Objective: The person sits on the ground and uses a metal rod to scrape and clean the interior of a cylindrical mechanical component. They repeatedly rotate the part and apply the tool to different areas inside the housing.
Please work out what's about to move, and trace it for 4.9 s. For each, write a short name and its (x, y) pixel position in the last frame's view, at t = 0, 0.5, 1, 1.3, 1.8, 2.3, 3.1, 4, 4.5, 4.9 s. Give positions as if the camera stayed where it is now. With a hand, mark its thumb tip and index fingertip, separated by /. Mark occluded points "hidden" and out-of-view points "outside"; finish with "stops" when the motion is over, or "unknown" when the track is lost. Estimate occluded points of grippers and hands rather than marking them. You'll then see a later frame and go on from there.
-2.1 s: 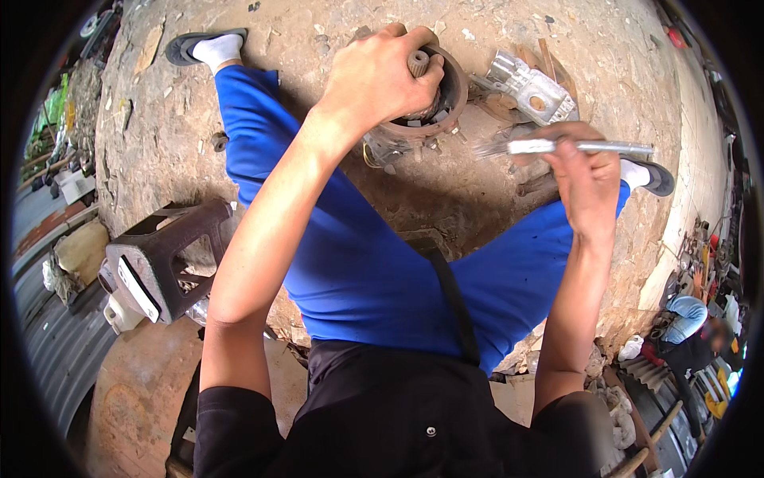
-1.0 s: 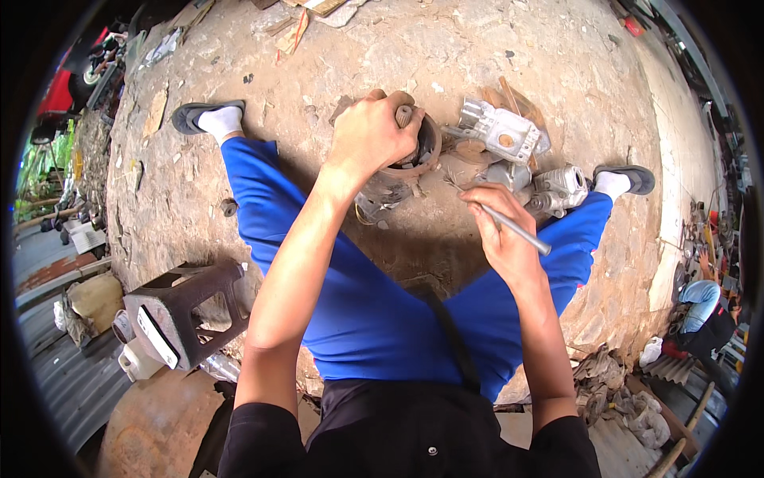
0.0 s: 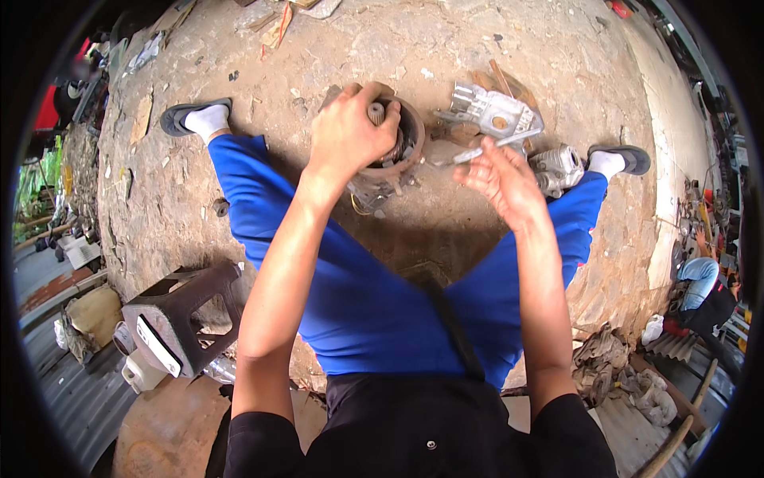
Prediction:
wire brush with silver metal handle: (489, 147) (527, 116) (508, 140) (470, 135) (488, 131) (495, 134) (514, 132) (482, 146) (517, 146) (531, 151)
rusty cylindrical motor housing with shaft: (384, 143) (383, 135) (387, 141) (386, 140) (396, 143) (396, 136) (383, 139) (405, 151) (401, 151) (403, 142)
left hand: (393, 108)/(387, 97) (389, 110)/(385, 92) (396, 111)/(394, 94) (397, 110)/(395, 95) (407, 106)/(402, 91) (412, 103)/(407, 92) (397, 104)/(395, 93) (425, 124)/(424, 109) (428, 123)/(425, 110) (427, 112)/(427, 101)
right hand: (487, 138)/(469, 148) (537, 110)/(511, 112) (499, 132)/(476, 132) (456, 142)/(454, 136) (472, 134)/(472, 138) (484, 129)/(474, 135) (512, 122)/(482, 121) (466, 150)/(459, 152) (505, 141)/(487, 143) (517, 144)/(497, 143)

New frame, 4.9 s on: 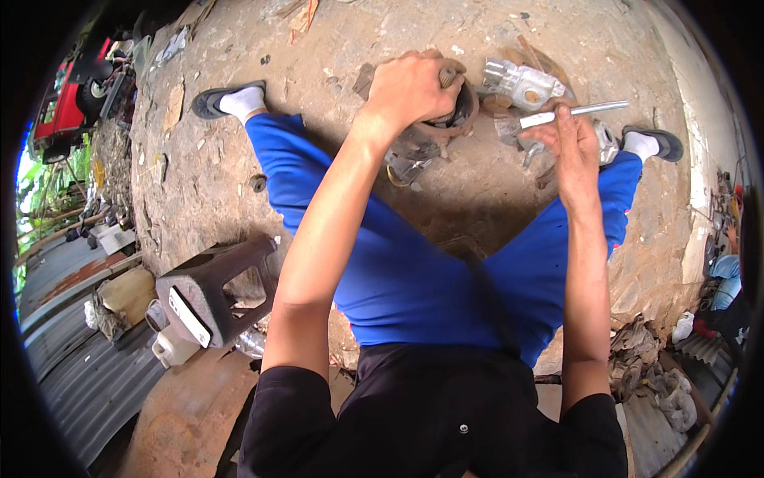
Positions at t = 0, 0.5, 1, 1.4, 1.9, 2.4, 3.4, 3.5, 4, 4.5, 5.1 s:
wire brush with silver metal handle: (561, 115) (525, 103) (509, 106) (516, 124) (514, 128) (507, 149) (495, 163) (500, 159) (488, 144) (492, 136) (492, 143)
rusty cylindrical motor housing with shaft: (436, 110) (428, 102) (410, 109) (420, 113) (430, 101) (436, 106) (422, 104) (422, 102) (426, 104) (420, 105) (426, 110)
left hand: (457, 80)/(457, 70) (447, 71)/(444, 63) (425, 72)/(430, 65) (441, 82)/(445, 69) (449, 68)/(445, 59) (461, 77)/(458, 69) (446, 70)/(446, 62) (446, 70)/(444, 63) (452, 72)/(443, 69) (442, 70)/(436, 67) (451, 79)/(447, 75)
right hand: (546, 108)/(528, 108) (515, 96)/(509, 103) (511, 92)/(490, 102) (503, 117)/(503, 126) (516, 120)/(507, 123) (496, 148)/(488, 145) (466, 163)/(461, 149) (464, 161)/(460, 148) (460, 155)/(458, 149) (463, 150)/(463, 146) (465, 148)/(458, 154)

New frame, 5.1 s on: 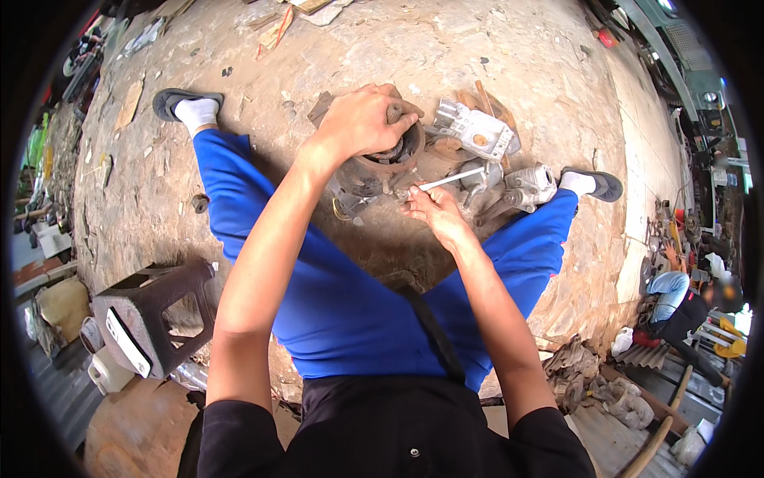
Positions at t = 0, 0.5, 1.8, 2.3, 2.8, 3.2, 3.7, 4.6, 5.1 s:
wire brush with silver metal handle: (439, 183) (438, 181) (446, 169) (422, 224) (391, 265) (435, 185) (435, 174) (474, 172) (476, 191)
left hand: (414, 121)/(409, 115) (425, 120)/(418, 112) (414, 117)/(406, 110) (431, 118)/(406, 106) (429, 120)/(415, 111) (426, 120)/(409, 110) (422, 113)/(417, 111) (402, 114)/(403, 107) (413, 120)/(407, 108)
right hand: (412, 187)/(404, 191) (407, 193)/(408, 186) (418, 180)/(413, 178) (408, 212)/(405, 201) (396, 245)/(388, 231) (413, 187)/(409, 197) (415, 184)/(410, 187) (441, 170)/(430, 168) (433, 181)/(428, 169)

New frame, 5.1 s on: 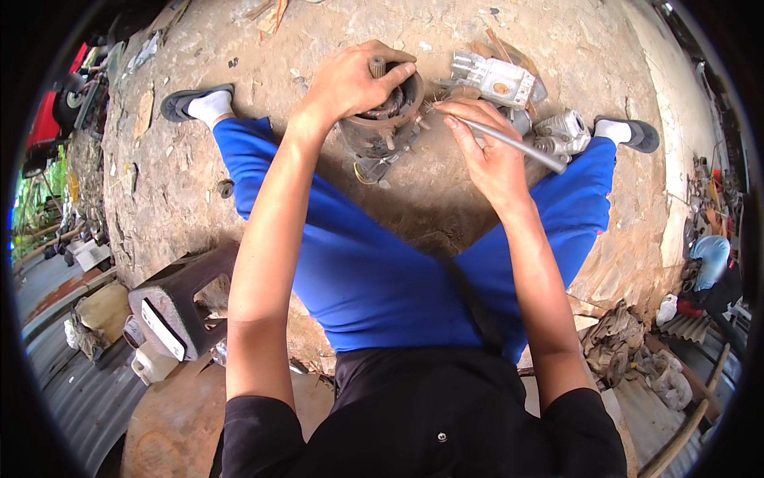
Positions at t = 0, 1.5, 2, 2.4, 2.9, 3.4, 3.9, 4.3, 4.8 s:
wire brush with silver metal handle: (492, 133) (461, 142) (469, 156) (474, 161) (466, 164) (492, 154) (482, 148) (494, 129) (485, 117)
left hand: (413, 69)/(406, 60) (406, 72)/(399, 71) (424, 79)/(416, 62) (417, 76)/(409, 72) (411, 78)/(406, 68) (422, 79)/(420, 66) (413, 76)/(407, 68) (409, 78)/(407, 69) (409, 78)/(390, 63)
right hand: (442, 127)/(435, 115) (438, 132)/(435, 113) (442, 141)/(436, 121) (448, 145)/(445, 126) (440, 144)/(435, 126) (457, 148)/(453, 138) (446, 143)/(440, 134) (456, 115)/(450, 108) (447, 101)/(441, 94)

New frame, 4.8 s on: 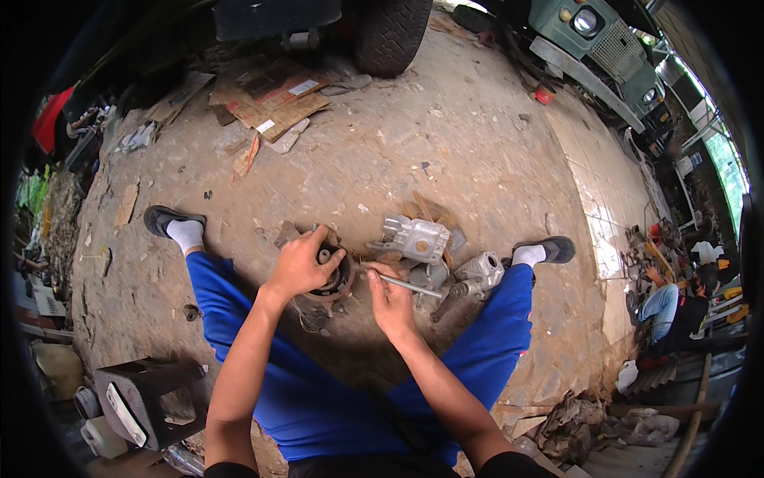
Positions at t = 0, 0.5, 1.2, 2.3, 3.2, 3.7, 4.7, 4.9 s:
wire brush with silver metal handle: (399, 282) (397, 259) (394, 274) (411, 281) (413, 276) (393, 282) (406, 284) (397, 291)
left hand: (342, 254)/(329, 240) (343, 250)/(326, 247) (340, 248)/(335, 242) (343, 246)/(339, 240) (343, 250)/(342, 244) (339, 244)/(342, 237) (351, 241)/(342, 237) (350, 241)/(341, 237)
right hand: (369, 273)/(366, 265) (370, 255)/(367, 252) (366, 269)/(363, 263) (378, 283)/(375, 280) (380, 284)/(376, 283) (365, 288)/(363, 283) (374, 283)/(368, 279) (374, 283)/(368, 279)

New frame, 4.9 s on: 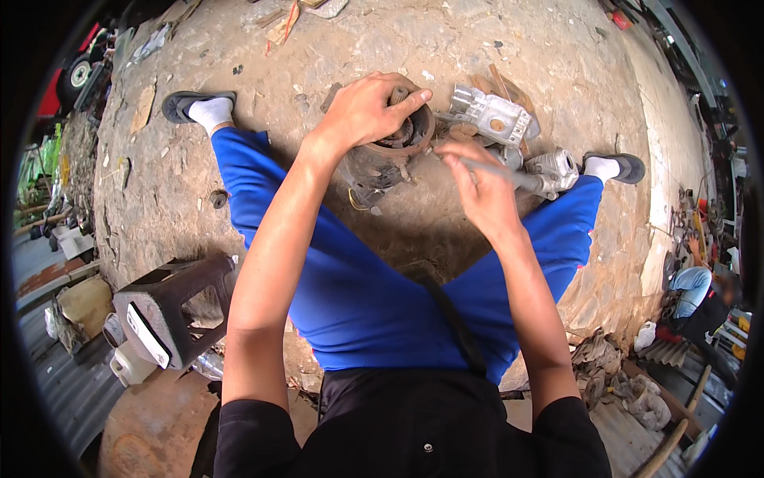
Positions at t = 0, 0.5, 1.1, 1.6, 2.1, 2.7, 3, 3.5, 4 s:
wire brush with silver metal handle: (485, 167) (489, 166) (446, 246) (482, 140) (489, 145) (475, 139) (492, 141) (496, 143) (491, 136)
rusty cylindrical motor housing with shaft: (392, 131) (393, 133) (392, 136) (384, 146) (384, 139) (385, 135) (389, 136) stops
left hand: (429, 96)/(413, 94) (431, 102)/(415, 97) (432, 107)/(414, 98) (416, 114)/(410, 107) (416, 104)/(406, 101) (414, 99)/(403, 95) (420, 99)/(408, 95) stops
right hand: (458, 153)/(448, 146) (457, 164)/(453, 155) (429, 223)/(420, 200) (471, 131)/(456, 149) (459, 148)/(452, 159) (454, 142)/(446, 152) (474, 138)/(453, 145) (472, 138)/(453, 149) (460, 137)/(451, 151)

